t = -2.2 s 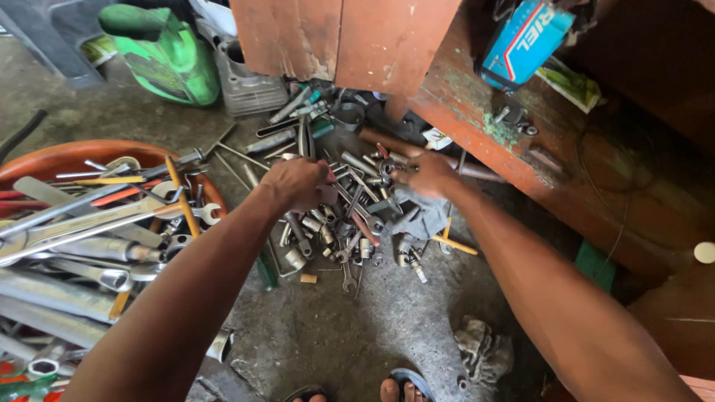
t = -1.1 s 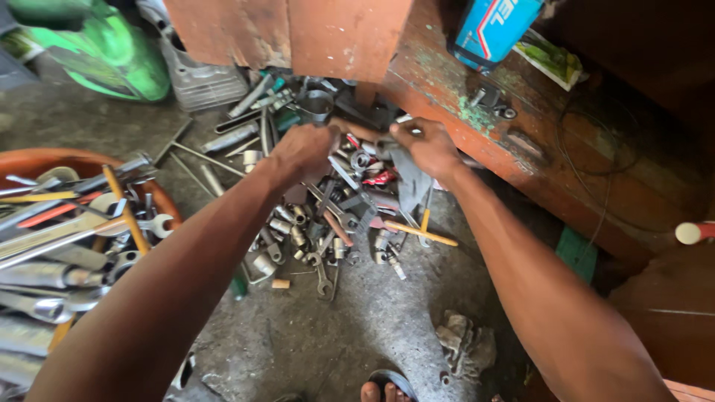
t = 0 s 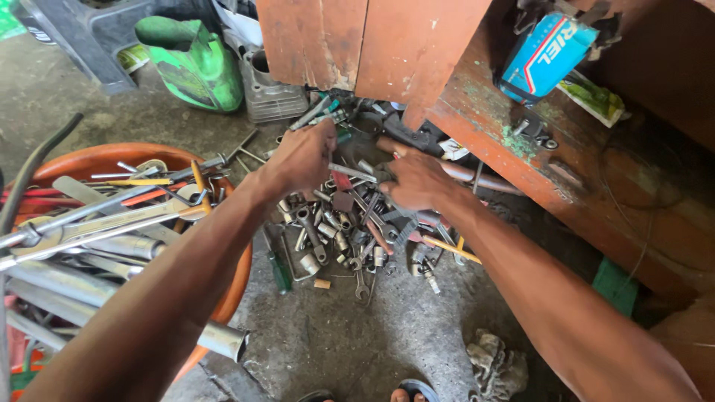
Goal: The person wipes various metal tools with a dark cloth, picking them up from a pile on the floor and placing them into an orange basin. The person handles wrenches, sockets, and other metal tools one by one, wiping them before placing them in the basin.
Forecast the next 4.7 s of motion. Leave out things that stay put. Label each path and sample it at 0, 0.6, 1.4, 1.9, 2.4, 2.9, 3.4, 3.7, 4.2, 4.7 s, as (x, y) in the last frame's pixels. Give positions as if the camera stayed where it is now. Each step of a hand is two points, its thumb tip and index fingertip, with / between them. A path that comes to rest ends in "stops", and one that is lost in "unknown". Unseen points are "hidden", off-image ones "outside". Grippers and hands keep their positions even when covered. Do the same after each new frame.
dark gray cloth: (400, 214) (410, 232) (398, 210) (407, 191) (379, 198) (374, 209) (374, 198) (371, 202) (376, 190) (343, 209)
small silver wrench: (349, 172) (365, 188) (359, 174) (338, 167) (336, 163) (341, 174) (284, 185) (307, 180) (295, 168) (283, 157)
left hand: (320, 155)/(328, 147) (342, 196)/(334, 173) (337, 179)/(327, 166) (341, 167)/(344, 190) (360, 188)/(357, 191) (343, 200)/(338, 191) (319, 182)/(319, 168) (346, 185)/(336, 172) (355, 164)/(346, 179) (305, 128)/(300, 136)
right hand: (383, 190)/(380, 180) (400, 195)/(409, 186) (393, 175)/(383, 154) (418, 154)/(431, 137) (395, 148)/(391, 146) (351, 163)/(349, 155) (386, 162)/(382, 155) (367, 159)/(359, 152) (396, 155)/(393, 145) (337, 184)/(335, 178)

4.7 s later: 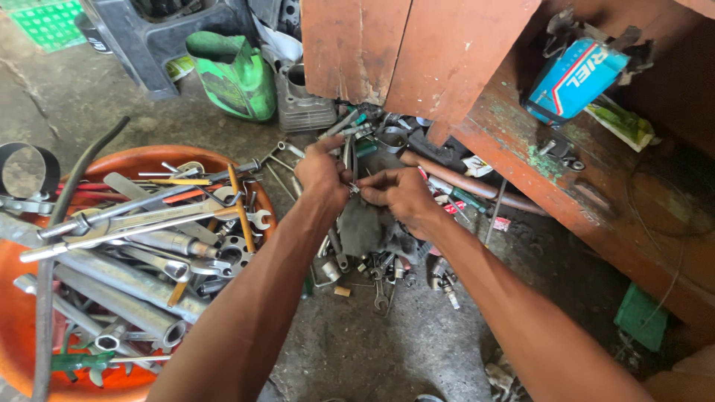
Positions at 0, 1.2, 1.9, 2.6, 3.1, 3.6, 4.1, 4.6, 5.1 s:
dark gray cloth: (366, 218) (366, 220) (368, 216) (394, 226) (393, 225) (399, 212) (399, 207) (396, 202) (419, 184)
small silver wrench: (315, 164) (308, 181) (317, 184) (265, 132) (214, 152) (167, 170) stops
T-handle socket wrench: (286, 166) (286, 166) (286, 166) (286, 166) (286, 166) (286, 166) (298, 165) (294, 157) (302, 151)
left hand: (336, 138)/(331, 145) (306, 153)/(312, 159) (306, 153)/(312, 157) (279, 120)/(271, 145) (202, 156)/(166, 153) (317, 169)/(311, 163) (319, 179)/(308, 183) (309, 172)/(307, 178) (307, 178)/(305, 171)
right hand: (363, 193)/(361, 187) (370, 182)/(369, 172) (377, 188)/(366, 184) (422, 197)/(415, 193) (428, 200)/(420, 198) (428, 176)/(425, 172) (398, 228)/(395, 194) (399, 212)/(394, 197) (446, 170)/(439, 158)

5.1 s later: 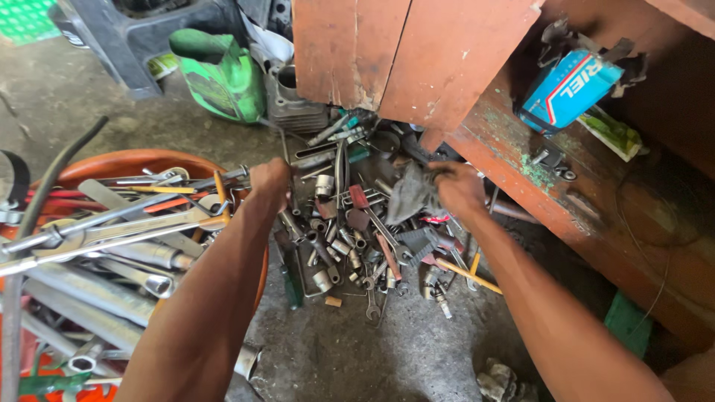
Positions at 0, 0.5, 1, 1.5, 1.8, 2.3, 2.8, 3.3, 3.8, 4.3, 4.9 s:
dark gray cloth: (411, 193) (412, 185) (408, 184) (431, 169) (418, 163) (406, 166) (372, 179) (366, 211) (359, 237) (372, 242) (394, 206)
T-handle socket wrench: (286, 162) (356, 199) (434, 222) (451, 232) (438, 225) (443, 211) (408, 173) (371, 184) (304, 215) (281, 224) (288, 195)
left hand: (292, 186)/(290, 179) (347, 198)/(352, 202) (397, 218)/(398, 215) (357, 199)/(393, 231) (340, 191)/(386, 212) (338, 174)/(382, 192) (374, 181)/(392, 192) (356, 171)/(352, 183) (330, 158)/(328, 165) (304, 144)/(304, 149) (307, 152)/(297, 153)
right hand: (438, 179)/(431, 166) (433, 159)/(422, 152) (423, 149)/(414, 152) (483, 136)/(471, 144) (478, 127)/(463, 129) (457, 143)/(434, 153) (377, 180)/(371, 192) (377, 191)/(381, 201) (340, 215)/(346, 216) (350, 214)/(368, 208) (418, 151)/(407, 155)

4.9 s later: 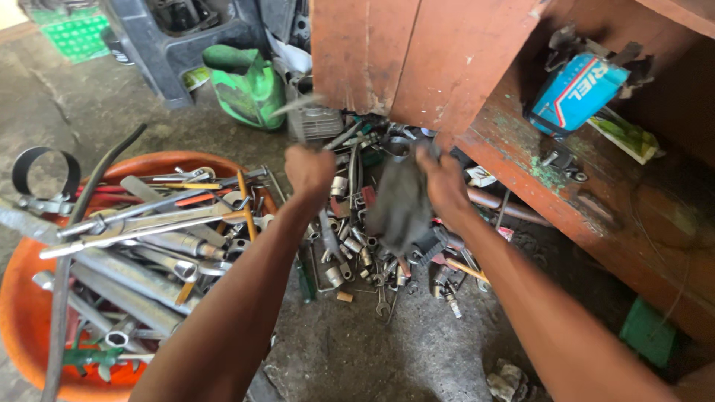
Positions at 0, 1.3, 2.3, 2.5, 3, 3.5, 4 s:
dark gray cloth: (401, 201) (399, 229) (396, 210) (398, 208) (419, 213) (395, 212) (408, 189)
T-handle socket wrench: (304, 151) (340, 199) (334, 206) (327, 210) (336, 193) (334, 197) (362, 209)
left hand: (325, 151)/(316, 152) (392, 192)/(377, 193) (381, 180)/(364, 196) (377, 183)/(361, 198) (388, 190)/(368, 196) (400, 212)/(375, 214) (413, 208)/(398, 212)
right hand: (424, 151)/(414, 155) (406, 183)/(413, 184) (409, 199)/(401, 192) (399, 194)/(395, 182) (461, 165)/(442, 165) (406, 184)/(420, 138) (439, 167)/(425, 156)

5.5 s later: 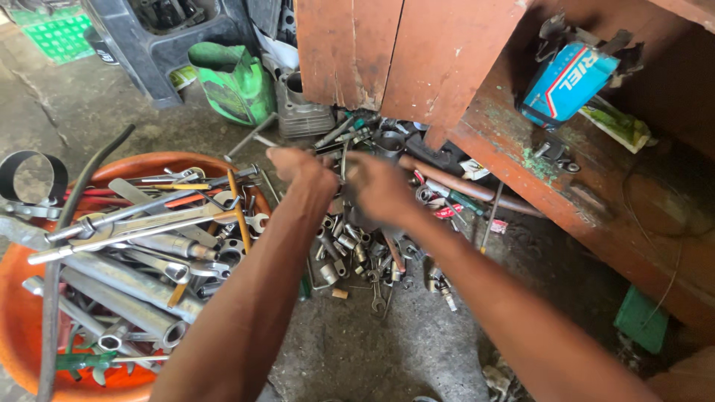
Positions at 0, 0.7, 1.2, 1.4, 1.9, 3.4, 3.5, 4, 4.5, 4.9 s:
dark gray cloth: (363, 207) (364, 217) (368, 218) (380, 210) (359, 227) (424, 205) (425, 198) (406, 191) (420, 199) (392, 197)
T-handle socket wrench: (307, 163) (312, 168) (300, 173) (298, 169) (309, 160) (105, 230) stops
long tubular metal socket: (292, 214) (292, 214) (292, 214) (292, 214) (292, 214) (292, 214) (292, 214) (298, 203) (303, 195) (386, 158)
left hand: (265, 151)/(296, 147) (270, 155)/(291, 154) (261, 154)/(271, 149) (259, 150)/(265, 151) (271, 143)/(274, 149) (196, 183)/(191, 183) (237, 191)/(239, 183) (304, 241)/(300, 171) (310, 231)/(303, 168) (391, 187)/(363, 119)
right hand: (349, 173)/(345, 152) (353, 200)/(338, 165) (358, 204)/(350, 175) (379, 174)/(378, 157) (375, 194)/(354, 173) (414, 184)/(401, 162) (424, 176)/(405, 151) (414, 197)/(408, 170) (433, 187)/(422, 185) (401, 167)/(386, 166)

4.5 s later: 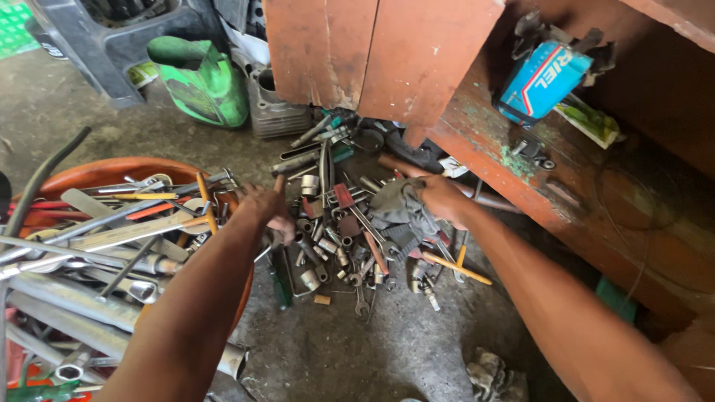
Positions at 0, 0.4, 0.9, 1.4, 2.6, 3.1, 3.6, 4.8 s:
dark gray cloth: (400, 204) (372, 205) (373, 237) (365, 232) (363, 241) (368, 246) (355, 238) (361, 244)
long tubular metal socket: (278, 207) (364, 171) (386, 179) (378, 178) (390, 224) (382, 228) (367, 189) (367, 182)
left hand: (287, 241)/(279, 175) (371, 196)/(339, 126) (396, 224)/(375, 133) (385, 218)/(362, 131) (398, 240)/(387, 149) (385, 239)/(380, 151) (376, 229)/(364, 136) (378, 221)/(362, 129)
right hand: (412, 193)/(402, 190) (380, 174)/(365, 173) (376, 192)/(389, 153) (381, 199)/(380, 154) (373, 180)/(385, 130) (360, 194)/(379, 140) (354, 202)/(370, 151) (356, 200)/(372, 151)

